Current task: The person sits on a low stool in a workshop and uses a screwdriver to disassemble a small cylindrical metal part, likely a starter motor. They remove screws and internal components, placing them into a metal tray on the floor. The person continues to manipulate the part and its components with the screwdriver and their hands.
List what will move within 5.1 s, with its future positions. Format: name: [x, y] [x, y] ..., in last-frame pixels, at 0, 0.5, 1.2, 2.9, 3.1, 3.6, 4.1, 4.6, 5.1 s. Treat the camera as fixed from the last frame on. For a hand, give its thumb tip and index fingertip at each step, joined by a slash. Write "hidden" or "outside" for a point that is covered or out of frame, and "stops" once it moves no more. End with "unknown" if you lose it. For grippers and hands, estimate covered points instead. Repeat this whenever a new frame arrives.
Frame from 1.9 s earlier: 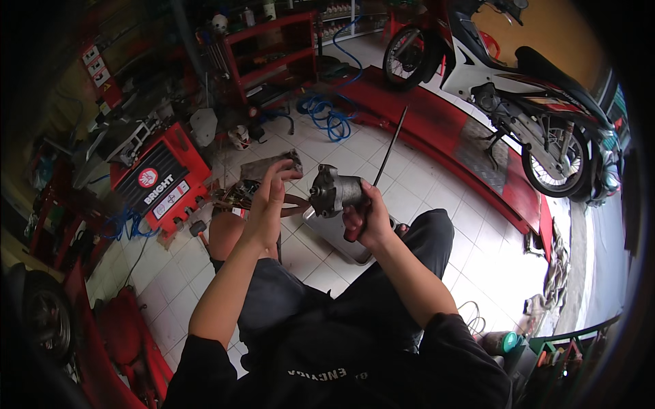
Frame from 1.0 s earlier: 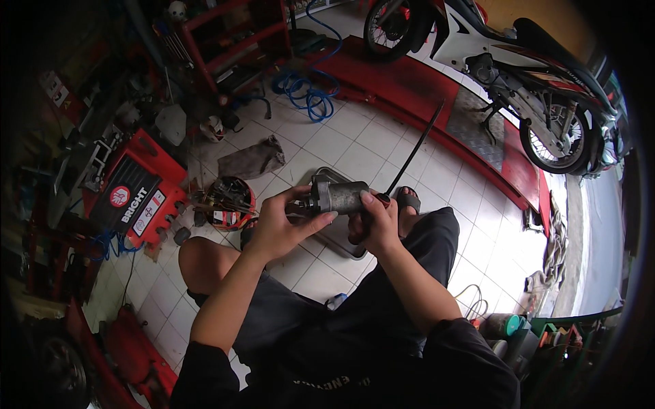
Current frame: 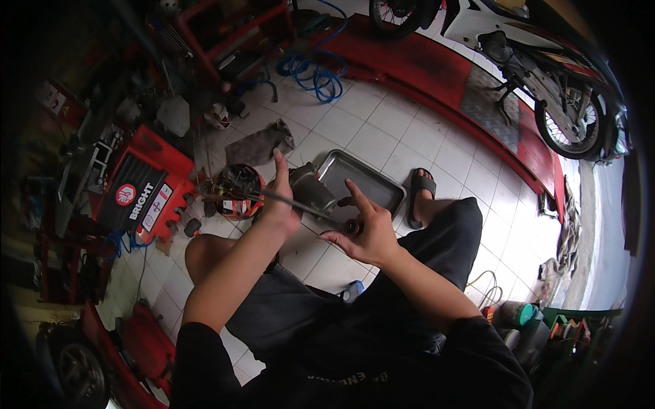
grey cylindrical starter motor: [311, 191] [321, 175] [336, 193] [264, 137] [261, 140] [252, 146] [244, 150] [253, 150] [276, 147]
long red-handled screwdriver: [325, 218] [357, 174] [351, 192] [271, 185] [268, 187] [352, 141] [347, 196] [350, 189] [358, 102]
left hand: [274, 152]/[310, 167] [283, 135]/[306, 156] [258, 134]/[269, 140] [225, 134]/[264, 121] [225, 129]/[267, 120] [228, 120]/[258, 122] [224, 130]/[246, 134] [239, 130]/[256, 131] [257, 121]/[278, 120]
right hand: [324, 231]/[345, 184] [330, 183]/[335, 197] [337, 196]/[341, 207] [283, 164]/[282, 129] [284, 168]/[279, 135] [329, 161]/[333, 153] [347, 207]/[353, 204] [350, 199]/[353, 198] [333, 123]/[334, 128]

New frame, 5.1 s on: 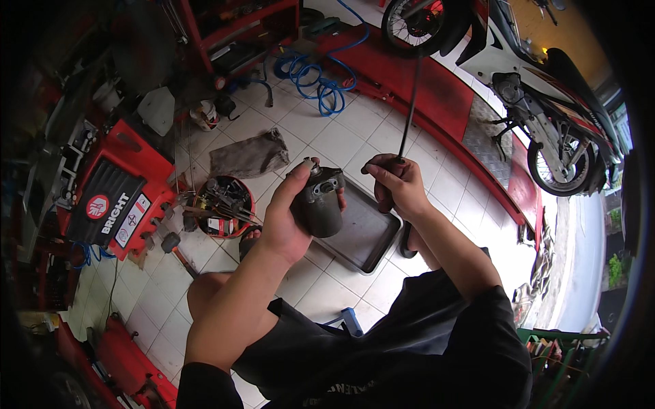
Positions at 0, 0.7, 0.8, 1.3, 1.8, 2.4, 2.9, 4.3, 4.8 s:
grey cylindrical starter motor: [320, 203] [346, 204] [346, 205] [346, 215] [355, 223] [355, 226] [354, 230] [362, 226] [352, 220]
long red-handled screwdriver: [402, 148] [394, 177] [390, 179] [377, 191] [371, 183] [357, 197] [346, 208] [433, 159] [481, 125]
left hand: [300, 165]/[321, 163] [351, 183]/[343, 174] [353, 183]/[343, 175] [350, 188]/[345, 180] [348, 188]/[362, 189] [346, 191]/[362, 188] [346, 195]/[363, 196] [345, 190]/[369, 196] [333, 186]/[363, 195]
right hand: [372, 168]/[368, 171] [365, 204]/[370, 190] [365, 205]/[369, 193] [364, 207]/[372, 191] [363, 216]/[372, 189] [368, 214]/[371, 197] [367, 219]/[373, 201] [402, 194]/[417, 142] [488, 142]/[479, 107]

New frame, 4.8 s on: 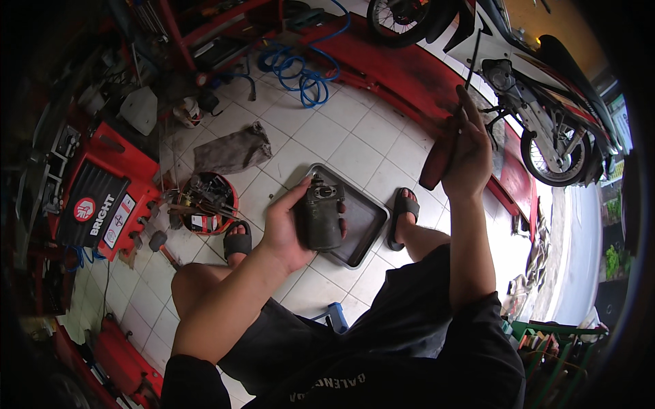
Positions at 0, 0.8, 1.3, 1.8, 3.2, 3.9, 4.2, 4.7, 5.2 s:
grey cylindrical starter motor: [321, 214] [315, 216] [320, 219] [319, 222] [333, 231] [334, 231] [333, 233] [329, 231] [283, 193]
long red-handled screwdriver: [461, 107] [440, 129] [436, 141] [450, 166] [414, 153] [422, 174] [415, 169] [429, 178] [385, 172]
left hand: [299, 178]/[333, 187] [294, 181]/[324, 189] [303, 183]/[327, 196] [308, 187]/[333, 198] [325, 195]/[342, 209] [325, 194]/[341, 209] [324, 196]/[342, 211] [321, 197]/[339, 208] [262, 162]/[287, 168]
right hand: [469, 125]/[458, 89] [443, 129]/[435, 103] [431, 154]/[436, 104] [416, 180]/[431, 163] [373, 182]/[371, 157] [386, 191]/[371, 179] [382, 188]/[372, 186] [385, 191]/[375, 190] [367, 167]/[363, 175]

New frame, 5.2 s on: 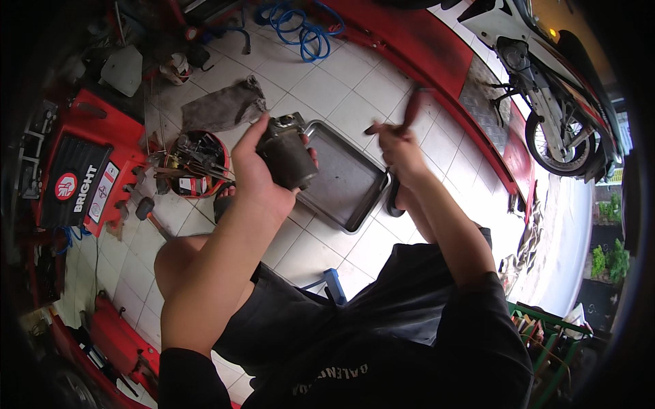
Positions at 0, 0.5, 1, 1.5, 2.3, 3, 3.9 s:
grey cylindrical starter motor: [287, 152] [264, 149] [265, 151] [318, 176] [324, 192] [328, 197] [335, 202]
long red-handled screwdriver: [399, 135] [348, 187] [348, 178] [413, 148] [397, 187] [400, 190] [403, 202]
left hand: [263, 116]/[292, 123] [236, 114]/[269, 120] [243, 115]/[269, 121] [299, 130]/[324, 138] [309, 148]/[335, 154] [328, 157]/[338, 164] [342, 163]/[347, 168]
right hand: [380, 128]/[374, 137] [337, 177]/[349, 184] [340, 170]/[345, 173] [371, 147]/[370, 138] [361, 181]/[362, 163] [365, 193]/[370, 175] [367, 201]/[377, 183]

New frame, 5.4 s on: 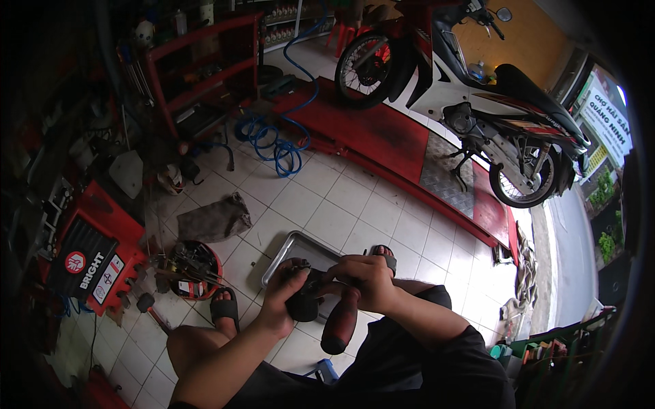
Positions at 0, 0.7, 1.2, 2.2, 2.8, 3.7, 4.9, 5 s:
grey cylindrical starter motor: [305, 294] [306, 294] [305, 293] [308, 284] [280, 273] [298, 291] [292, 282] [294, 283]
long red-handled screwdriver: [353, 287] [361, 286] [360, 295] [367, 281] [354, 284] [338, 304] [352, 304] [349, 303]
left hand: [300, 270]/[305, 265] [302, 266]/[308, 267] [302, 268]/[308, 266] [304, 256]/[310, 256] [262, 245]/[280, 246] [282, 262]/[303, 257] [294, 269]/[290, 243] [299, 272]/[291, 244]
right hand: [325, 294]/[327, 279] [332, 289]/[330, 278] [336, 288]/[330, 280] [339, 268]/[342, 262] [325, 276]/[331, 265] [316, 296]/[316, 289] [320, 288]/[324, 280] [319, 288]/[324, 278]

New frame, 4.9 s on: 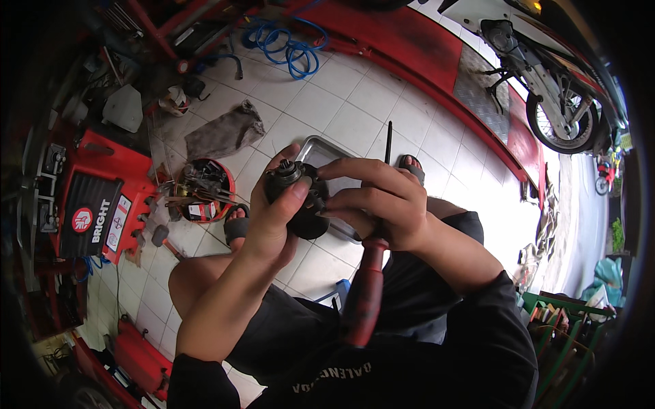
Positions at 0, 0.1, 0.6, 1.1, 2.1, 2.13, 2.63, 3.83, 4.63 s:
grey cylindrical starter motor: [300, 199] [302, 200] [302, 205] [301, 209] [305, 211] [304, 210] [313, 208] [329, 201] [327, 201]
long red-handled screwdriver: [378, 235] [374, 232] [372, 230] [363, 229] [362, 222] [361, 221] [378, 219] [380, 227] [375, 231]
left hand: [300, 183]/[298, 148] [307, 186]/[300, 149] [314, 194]/[300, 158] [307, 194]/[304, 161] [311, 198]/[311, 172] [310, 197]/[313, 172] [323, 197]/[316, 165] [343, 183]/[331, 161] [339, 185]/[326, 161]
right hand: [335, 209]/[340, 198] [334, 209]/[340, 196] [337, 213]/[338, 204] [342, 219]/[337, 204] [337, 222]/[333, 203] [337, 222]/[333, 201] [343, 218]/[340, 201] [344, 208]/[353, 199] [340, 205]/[349, 198]

